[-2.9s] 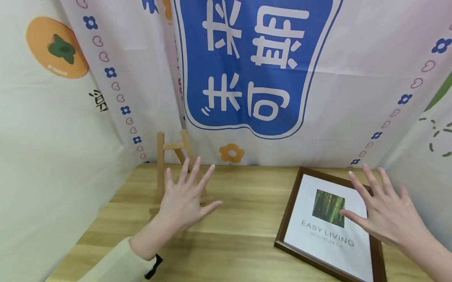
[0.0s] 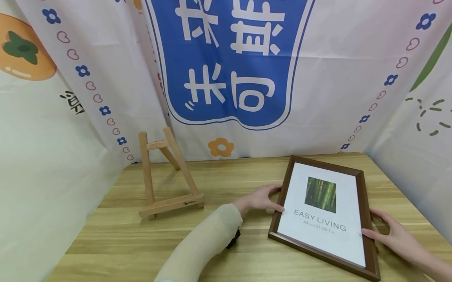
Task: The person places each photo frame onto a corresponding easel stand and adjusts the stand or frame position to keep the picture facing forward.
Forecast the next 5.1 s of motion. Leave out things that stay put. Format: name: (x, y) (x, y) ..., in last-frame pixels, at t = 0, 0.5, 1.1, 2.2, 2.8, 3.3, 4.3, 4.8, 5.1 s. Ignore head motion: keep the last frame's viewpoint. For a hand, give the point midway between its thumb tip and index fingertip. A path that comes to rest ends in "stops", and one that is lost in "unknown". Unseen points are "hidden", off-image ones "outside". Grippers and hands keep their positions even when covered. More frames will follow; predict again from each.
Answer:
brown wooden photo frame: (323, 211) (323, 210) (320, 198) (276, 176) (240, 163) (209, 159) (152, 140) (152, 144) (155, 147)
left hand: (277, 196) (277, 197) (270, 192) (223, 184) (190, 183) (163, 182) (109, 169) stops
right hand: (359, 217) (360, 218) (360, 205) (315, 183) (279, 168) (251, 159) (202, 142) (195, 148) (196, 150)

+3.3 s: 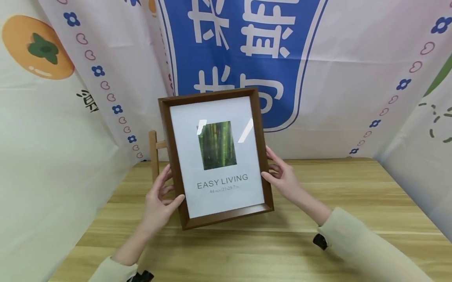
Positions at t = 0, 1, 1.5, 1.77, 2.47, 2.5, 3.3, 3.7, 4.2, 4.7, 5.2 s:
brown wooden photo frame: (217, 158) (163, 138) (161, 143) (164, 146) (165, 147) (164, 147) (165, 147) (165, 147) (164, 147) (167, 147) (183, 147)
small light wooden easel stand: (165, 174) (165, 174) (165, 174) (165, 174) (165, 174) (165, 174) (176, 205) (176, 205) (175, 205) (178, 205) (194, 206)
left hand: (172, 180) (121, 166) (120, 165) (123, 166) (124, 169) (124, 170) (133, 195) (133, 196) (134, 196) (136, 196) (152, 196)
right hand: (258, 160) (210, 142) (203, 147) (204, 149) (203, 152) (203, 153) (205, 182) (205, 182) (204, 182) (207, 182) (222, 181)

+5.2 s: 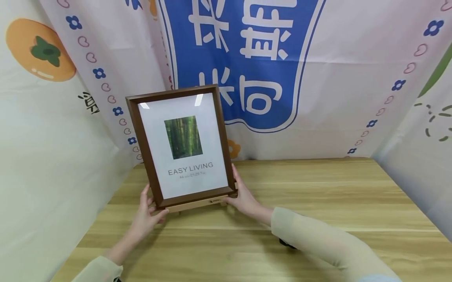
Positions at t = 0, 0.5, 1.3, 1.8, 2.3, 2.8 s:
brown wooden photo frame: (184, 147) (209, 147) (251, 144) (265, 144) stops
small light wooden easel stand: (196, 204) (218, 204) (254, 205) (265, 206) stops
left hand: (153, 197) (176, 195) (211, 192) (222, 191) stops
right hand: (222, 181) (246, 182) (283, 186) (295, 190) stops

